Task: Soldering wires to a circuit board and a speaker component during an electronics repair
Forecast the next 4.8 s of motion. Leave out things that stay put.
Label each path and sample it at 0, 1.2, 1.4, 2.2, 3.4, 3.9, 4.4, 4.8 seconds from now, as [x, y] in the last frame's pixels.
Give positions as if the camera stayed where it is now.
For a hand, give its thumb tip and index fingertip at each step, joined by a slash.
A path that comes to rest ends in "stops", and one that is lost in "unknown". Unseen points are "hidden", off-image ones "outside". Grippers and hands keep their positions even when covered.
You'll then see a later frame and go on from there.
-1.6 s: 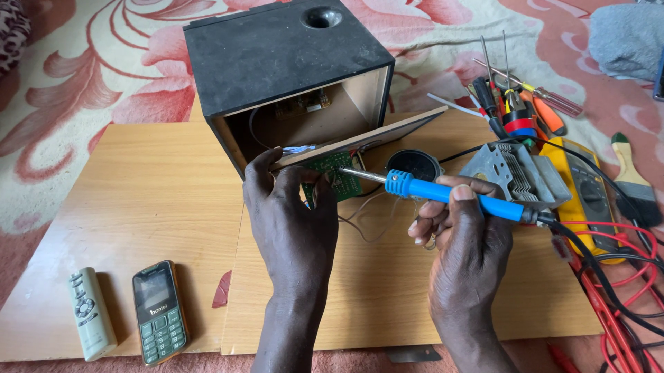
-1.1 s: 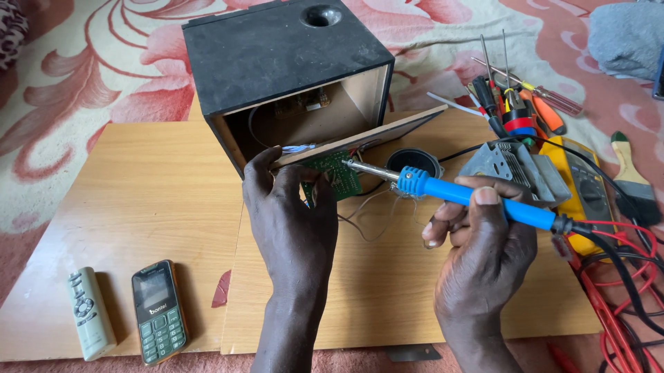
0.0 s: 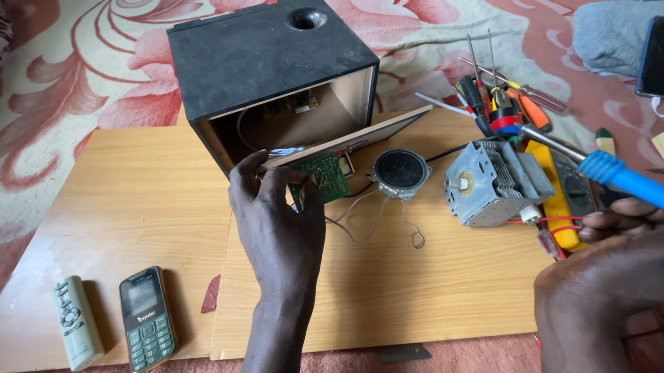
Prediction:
blue soldering iron: [620, 176] [580, 212] stops
left hand: [304, 183]/[304, 178] [277, 157]/[281, 165] stops
right hand: [662, 222]/[624, 209] [546, 205]/[536, 231] [451, 211]/[445, 217] [342, 239]/[342, 181] [325, 241]/[320, 208] [329, 234]/[328, 192] [314, 239]/[334, 179] [311, 240]/[333, 180]

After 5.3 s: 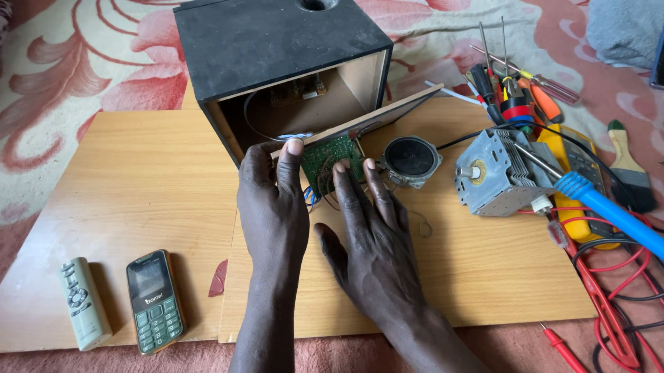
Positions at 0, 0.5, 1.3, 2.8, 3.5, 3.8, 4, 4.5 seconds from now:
right hand: [317, 229]/[340, 167] [317, 229]/[339, 168] [358, 172]/[354, 165] [350, 160]/[355, 158] stops

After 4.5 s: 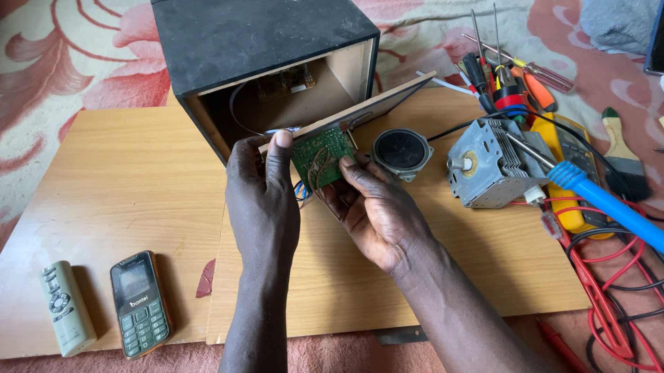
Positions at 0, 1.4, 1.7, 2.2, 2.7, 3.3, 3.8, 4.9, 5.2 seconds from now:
left hand: [283, 128]/[277, 141] [283, 127]/[275, 137] [283, 127]/[276, 138] [283, 126]/[276, 137] [287, 129]/[278, 141] [282, 127]/[280, 138] [284, 129]/[284, 137] [314, 155]/[272, 135] [314, 156]/[279, 135]
right hand: [339, 153]/[341, 150] [340, 153]/[342, 150] [341, 154]/[342, 149] [340, 154]/[342, 150] [339, 160]/[344, 152] [342, 165]/[347, 155] stops

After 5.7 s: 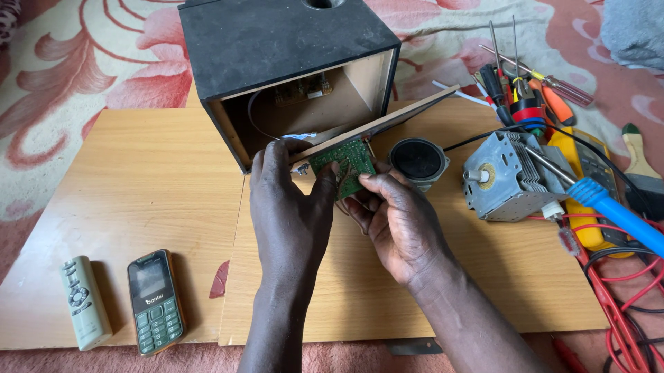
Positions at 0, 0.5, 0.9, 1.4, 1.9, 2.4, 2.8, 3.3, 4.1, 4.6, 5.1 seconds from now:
left hand: [332, 161]/[303, 140] [335, 156]/[314, 149] [335, 154]/[316, 149] [334, 152]/[316, 148] stops
right hand: [359, 176]/[362, 161] [362, 173]/[366, 155] [362, 167]/[365, 160] [358, 172]/[358, 160] [355, 170]/[354, 154] [356, 171]/[354, 153] [356, 169]/[355, 158] [359, 173]/[353, 161] [355, 168]/[346, 160] [354, 172]/[346, 168] [348, 181]/[341, 168]

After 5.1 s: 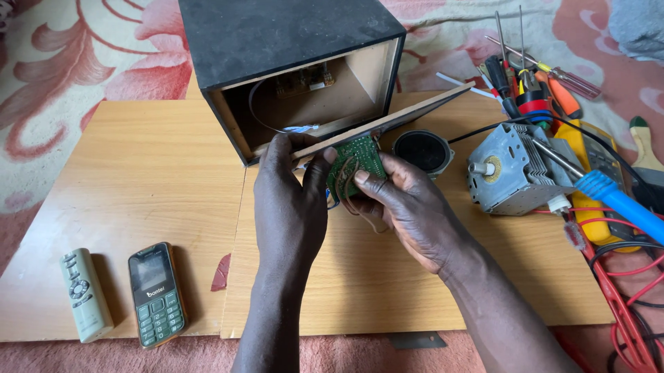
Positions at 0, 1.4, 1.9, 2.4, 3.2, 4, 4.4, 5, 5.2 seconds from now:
wooden panel with green circuit board: [361, 141] [356, 139] [353, 139] [348, 138] stops
left hand: [335, 141]/[316, 135] [327, 141]/[310, 134] [320, 141]/[302, 136] [310, 141]/[275, 140] [314, 155]/[313, 163] [302, 155]/[315, 171] [306, 159]/[318, 172] stops
right hand: [350, 173]/[343, 160] [366, 157]/[354, 154] [363, 159]/[351, 152] [362, 162]/[356, 152] [358, 159]/[349, 148] stops

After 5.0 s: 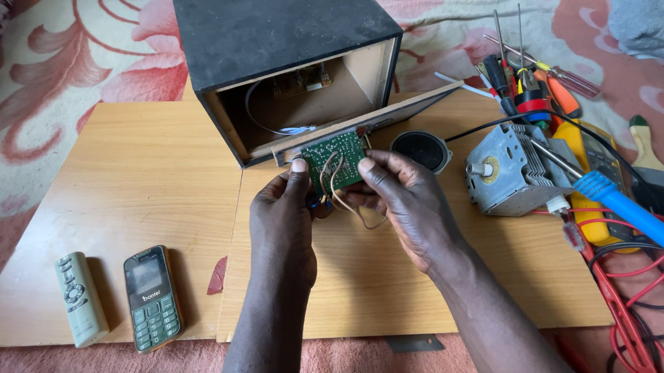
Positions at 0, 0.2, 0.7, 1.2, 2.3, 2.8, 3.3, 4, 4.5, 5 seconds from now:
wooden panel with green circuit board: [345, 137] [345, 136] [346, 137] [347, 141] [350, 137] [354, 133] stops
left hand: [304, 161]/[316, 172] [304, 161]/[316, 173] [305, 161]/[315, 173] [303, 161]/[313, 174] [308, 160]/[319, 176] [327, 166]/[332, 168] [325, 165]/[330, 166] [371, 163]/[375, 170] [497, 231]/[488, 237] [542, 275]/[536, 272]
right hand: [358, 160]/[350, 153] [356, 159]/[347, 154] [353, 161]/[344, 151] [349, 166]/[336, 153] [348, 162]/[344, 153] [354, 157]/[351, 156] [376, 159]/[365, 159] [425, 158]/[410, 157] [507, 194]/[484, 210] [567, 255]/[548, 258]

